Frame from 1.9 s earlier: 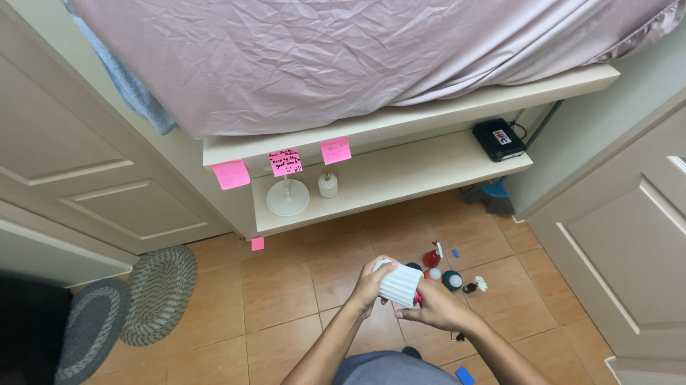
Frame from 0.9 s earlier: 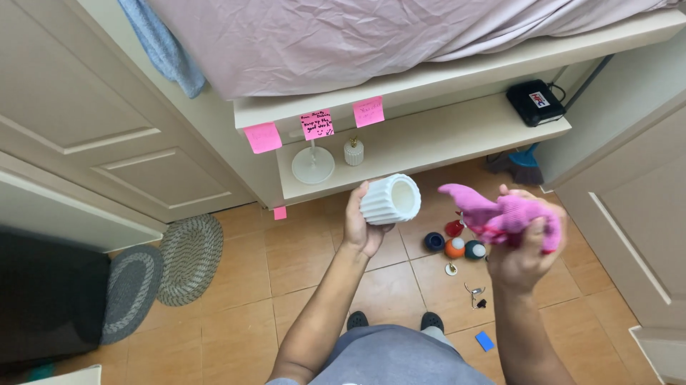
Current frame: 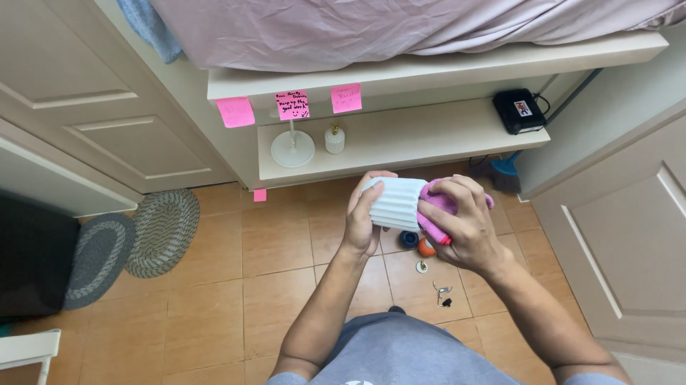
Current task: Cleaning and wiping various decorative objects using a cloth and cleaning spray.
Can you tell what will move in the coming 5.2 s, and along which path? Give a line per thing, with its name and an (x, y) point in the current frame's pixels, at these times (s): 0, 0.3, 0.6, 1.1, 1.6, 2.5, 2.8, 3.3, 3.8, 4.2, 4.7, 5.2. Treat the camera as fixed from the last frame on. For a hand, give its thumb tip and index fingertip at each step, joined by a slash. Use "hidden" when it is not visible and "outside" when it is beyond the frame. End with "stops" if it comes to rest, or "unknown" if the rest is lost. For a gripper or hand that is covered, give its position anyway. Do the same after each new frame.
white ribbed ceramic jar: (396, 203) (384, 192) (362, 179) (345, 173) (368, 193) (387, 200) (371, 239) (347, 229) (336, 209) (375, 208) (411, 198) (424, 198)
pink cloth with red trim: (439, 209) (424, 192) (385, 212) (371, 211) (387, 239) (411, 204) (395, 238) (381, 202) (357, 244) (399, 231) (441, 192) (446, 229)
left hand: (376, 183)/(392, 178) (374, 176)/(381, 170) (352, 161)/(359, 153) (333, 157)/(342, 148) (361, 184)/(364, 171) (373, 194)/(373, 188) (379, 218)/(384, 204) (351, 210)/(364, 194) (334, 202)/(337, 188) (389, 220)/(370, 204) (436, 221)/(425, 210) (417, 213)/(415, 193)
right hand: (421, 221)/(422, 200) (420, 216)/(410, 178) (384, 217)/(377, 188) (355, 213)/(350, 189) (367, 242)/(371, 221) (401, 207)/(394, 211) (385, 216)/(390, 236) (402, 205)/(388, 193) (349, 265)/(360, 246) (403, 211)/(389, 190) (437, 202)/(436, 183) (463, 212)/(447, 169)

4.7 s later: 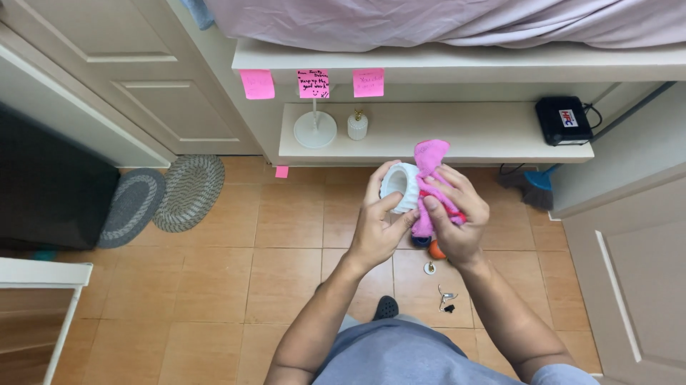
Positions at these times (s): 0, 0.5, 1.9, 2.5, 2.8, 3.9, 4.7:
white ribbed ceramic jar: (401, 188) (414, 190) (372, 158) (405, 175) (403, 178) (361, 161) (417, 184)
pink cloth with red trim: (432, 186) (433, 226) (383, 185) (428, 181) (424, 176) (379, 177) (419, 234)
left hand: (422, 216)/(413, 203) (402, 203)/(407, 185) (371, 138)/(377, 121) (405, 155)/(406, 131) (406, 157)/(417, 131) (349, 142)/(374, 118) (429, 198)/(403, 143)
right hand: (426, 196)/(429, 177) (451, 210)/(446, 165) (381, 202)/(383, 183) (423, 213)/(424, 186) (422, 204)/(423, 177) (371, 201)/(388, 171) (450, 186)/(428, 166)

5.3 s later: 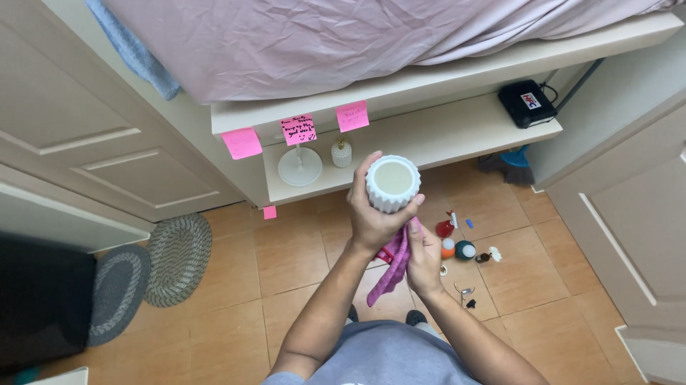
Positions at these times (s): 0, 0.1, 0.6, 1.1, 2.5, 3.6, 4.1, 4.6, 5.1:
white ribbed ceramic jar: (392, 184) (392, 185) (378, 215) (405, 222) (405, 211) (444, 212) (378, 208) (340, 196) (361, 204)
pink cloth with red trim: (393, 262) (404, 248) (405, 209) (427, 263) (426, 221) (478, 231) (421, 213) (406, 192) (393, 226)
left hand: (420, 197)/(379, 153) (414, 201)/(378, 150) (392, 238)/(391, 181) (416, 242)/(414, 189) (411, 223)/(421, 181) (447, 209)/(437, 189) (374, 201)/(376, 184) (321, 180)/(338, 173) (360, 193)/(362, 181)
right hand: (415, 222)/(394, 222) (424, 218)/(403, 209) (403, 218)/(399, 198) (419, 223)/(414, 231) (400, 248)/(417, 239) (444, 249)/(447, 237) (411, 215)/(407, 215) (414, 212)/(413, 183) (397, 254)/(388, 216)

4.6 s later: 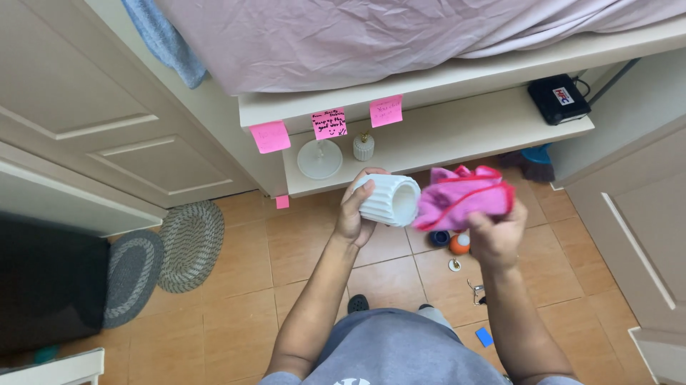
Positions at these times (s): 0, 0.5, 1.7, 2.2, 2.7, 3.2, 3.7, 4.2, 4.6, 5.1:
white ribbed ceramic jar: (387, 200) (409, 208) (482, 235) (429, 243) (415, 241) (461, 245) (475, 229) (482, 211) (435, 209) (381, 210)
pink cloth with red trim: (462, 199) (440, 233) (526, 239) (448, 201) (444, 187) (495, 206) (515, 230) (524, 215) (477, 212) (419, 231)
left hand: (369, 183)/(384, 175) (409, 198)/(408, 185) (465, 215)/(473, 212) (406, 219)/(429, 215) (415, 241)/(424, 214) (478, 252)/(462, 210) (471, 229)/(474, 199) (493, 223)/(475, 185) (423, 206)/(439, 186) (367, 207)/(387, 190)
right hand: (472, 220)/(469, 190) (445, 261)/(434, 221) (539, 238)/(515, 238) (451, 228)/(453, 203) (453, 207)/(441, 196) (491, 267)/(489, 209) (480, 282)/(501, 236) (473, 252)/(513, 217) (438, 256)/(450, 214) (384, 269)/(409, 230)

